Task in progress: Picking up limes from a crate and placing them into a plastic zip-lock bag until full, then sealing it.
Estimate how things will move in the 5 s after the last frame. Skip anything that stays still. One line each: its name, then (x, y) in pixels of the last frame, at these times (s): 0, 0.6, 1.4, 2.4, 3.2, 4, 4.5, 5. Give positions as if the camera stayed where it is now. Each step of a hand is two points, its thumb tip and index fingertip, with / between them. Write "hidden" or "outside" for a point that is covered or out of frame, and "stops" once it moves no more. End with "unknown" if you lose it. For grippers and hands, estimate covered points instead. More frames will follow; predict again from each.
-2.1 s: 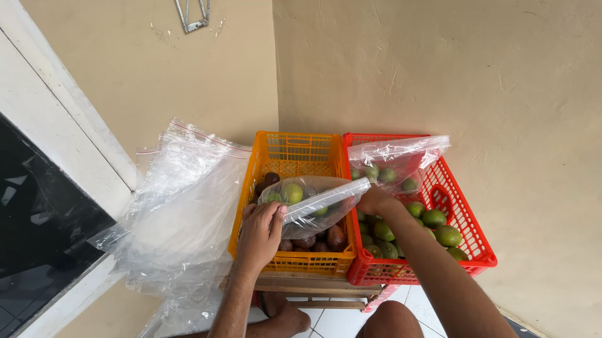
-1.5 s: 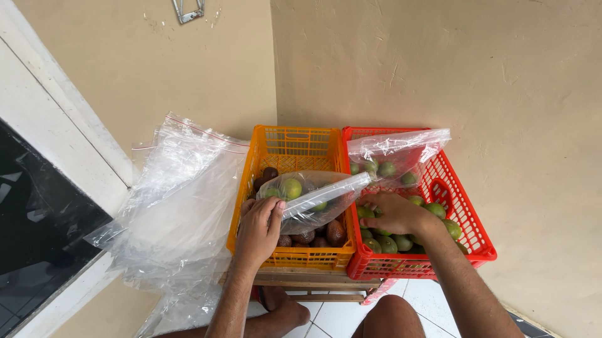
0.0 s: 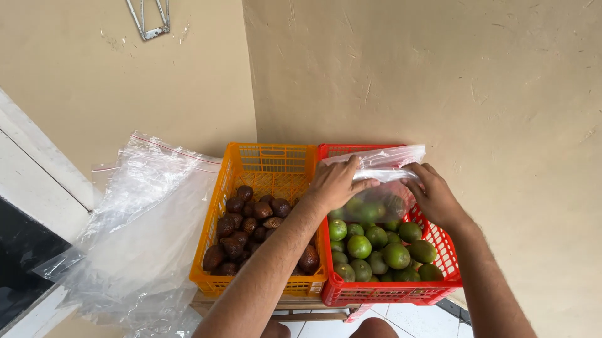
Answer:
clear zip-lock bag: hidden hidden hidden (162, 232) (214, 128) (275, 230) (276, 243) (277, 258)
left hand: (378, 178)/(357, 172) (363, 189)/(358, 176) (266, 239)/(261, 219) (241, 210)/(244, 206) (234, 151)/(247, 136) (280, 285)/(277, 257) (270, 258)/(255, 254) (273, 307)/(258, 273)
right hand: (405, 179)/(399, 170) (401, 195)/(391, 186) (398, 198)/(394, 178) (406, 194)/(403, 185) (406, 200)/(400, 184) (414, 196)/(411, 177) (298, 287)/(294, 264) (351, 268)/(347, 260)

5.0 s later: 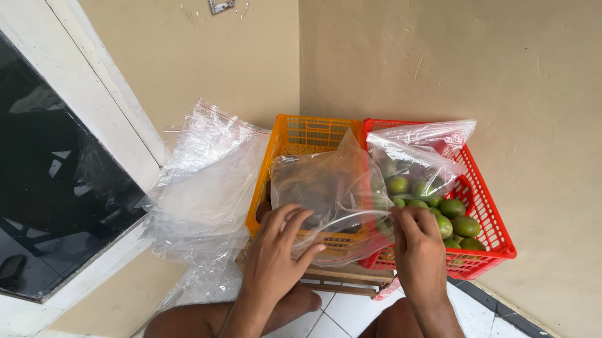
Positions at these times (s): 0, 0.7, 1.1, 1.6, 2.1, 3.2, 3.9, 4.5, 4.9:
clear zip-lock bag: (329, 202) (315, 248) (311, 238) (319, 183) (317, 204) (316, 242) (321, 231) (315, 247) (312, 238)
left hand: (323, 245)/(311, 214) (255, 270)/(256, 281) (269, 274)/(250, 280) (234, 251)/(245, 264) (259, 227)/(258, 221) (253, 247)/(271, 236) (255, 243)/(262, 247) (258, 259)/(263, 249) (257, 269)/(252, 256)
right hand: (396, 220)/(393, 213) (396, 279)/(387, 270) (378, 291)/(361, 264) (388, 244)/(384, 240) (377, 222)/(360, 209) (378, 262)/(376, 232) (405, 232)/(389, 221) (388, 243)/(380, 237) (379, 278)/(358, 252)

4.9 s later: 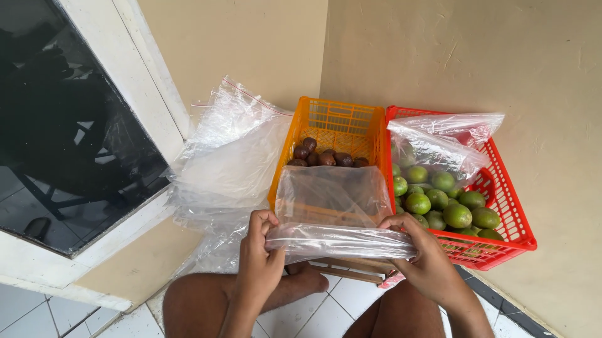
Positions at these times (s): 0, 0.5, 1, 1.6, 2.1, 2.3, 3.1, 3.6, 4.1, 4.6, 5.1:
clear zip-lock bag: (336, 214) (340, 209) (347, 185) (352, 220) (344, 218) (344, 216) (367, 171) (343, 191) (353, 215) (343, 204) (349, 186)
left hand: (280, 239)/(277, 226) (299, 230)/(295, 212) (306, 206)/(295, 187) (286, 209)/(291, 211) (278, 226)/(288, 204) (280, 222)/(292, 203) (321, 222)/(287, 225) (306, 215)/(309, 210) (291, 185)/(296, 176) (309, 211)/(291, 167) (292, 210)/(295, 203)
right hand: (398, 257)/(380, 230) (381, 224)/(375, 206) (384, 207)/(395, 189) (408, 218)/(399, 200) (413, 225)/(409, 201) (424, 208)/(412, 198) (431, 207)/(427, 212) (390, 201)/(390, 194) (413, 200)/(414, 184) (389, 214)/(398, 183) (414, 209)/(408, 196)

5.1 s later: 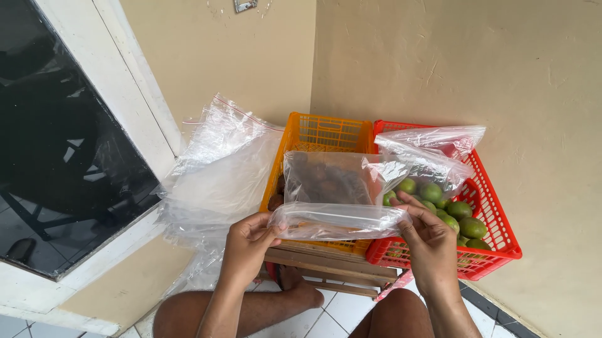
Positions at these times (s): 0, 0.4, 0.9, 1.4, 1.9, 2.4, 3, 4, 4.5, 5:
clear zip-lock bag: (337, 199) (332, 226) (322, 225) (371, 181) (330, 164) (328, 163) (332, 158) (335, 165) (333, 170) (328, 176)
green lime: hidden hidden hidden hidden hidden hidden hidden hidden (441, 215) (320, 163)
left hand: (282, 225)/(285, 218) (272, 235)/(281, 226) (247, 228)/(252, 222) (276, 205)/(270, 219) (299, 181)/(301, 135) (311, 177)/(303, 133) (299, 153)/(297, 131) (310, 181)/(312, 175) (308, 180)/(309, 179) (304, 181)/(307, 177)
right hand: (400, 220)/(395, 208) (394, 228)/(386, 219) (378, 225)/(378, 235) (471, 223)/(517, 212) (372, 178)/(360, 172) (350, 179)/(343, 150) (366, 154)/(356, 149) (417, 202)/(417, 198) (432, 227)/(435, 208) (313, 183)/(316, 165)

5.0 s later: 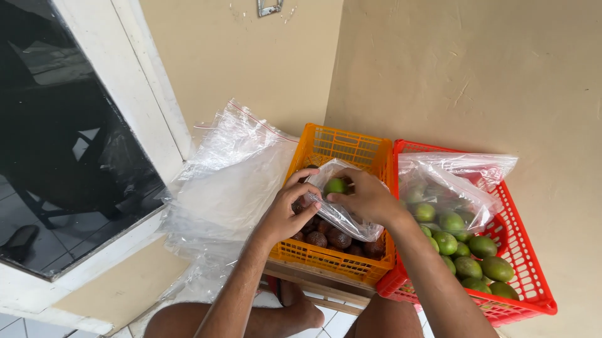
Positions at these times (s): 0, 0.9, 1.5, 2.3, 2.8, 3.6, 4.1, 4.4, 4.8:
clear zip-lock bag: (344, 203) (344, 194) (345, 187) (340, 189) (346, 188) (344, 186) (342, 197) (349, 197) (346, 203)
green lime: (336, 186) (332, 187) (327, 185) (317, 187) (332, 186) (325, 191) (323, 192) stops
left hand: (318, 205)/(321, 201) (315, 196)/(317, 190) (310, 193)/(310, 191) (309, 191)/(310, 188) (308, 189)/(306, 181) (308, 186)/(311, 178) (310, 190)/(313, 180) stops
right hand: (328, 208)/(331, 186) (326, 194)/(332, 179) (324, 196)/(320, 178) (307, 194)/(310, 186) (324, 198)/(324, 182) (319, 200)/(319, 188) (350, 192)/(337, 187) (418, 206)/(414, 194) (403, 230)/(405, 207)

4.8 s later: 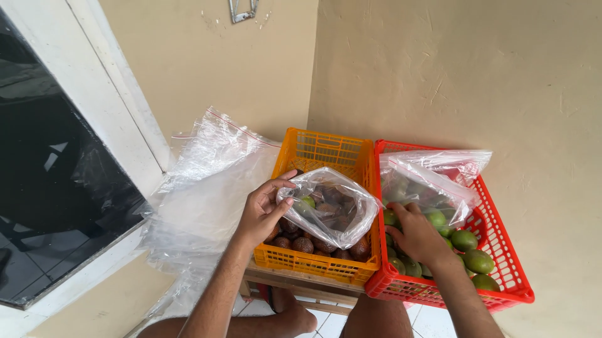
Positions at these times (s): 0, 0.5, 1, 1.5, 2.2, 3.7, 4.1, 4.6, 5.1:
clear zip-lock bag: (329, 207) (316, 212) (322, 195) (322, 197) (321, 197) (322, 197) (324, 200) (322, 197) (330, 184)
green lime: (389, 218) (321, 202) (320, 198) (325, 195) stops
left hand: (293, 199)/(296, 188) (292, 198)/(295, 189) (294, 199)/(296, 189) (294, 200)/(297, 190) (293, 200)/(296, 191) (293, 198)/(295, 189) (292, 199)/(295, 190) (291, 192)/(294, 188) (299, 193)/(312, 159)
right hand: (387, 229)/(388, 206) (319, 212)/(322, 192) (329, 208)/(320, 189) (332, 207)/(330, 184) (325, 207)/(318, 186) (325, 201)/(327, 188) (324, 209)/(330, 192) (323, 201)/(326, 188) (327, 206)/(321, 182)

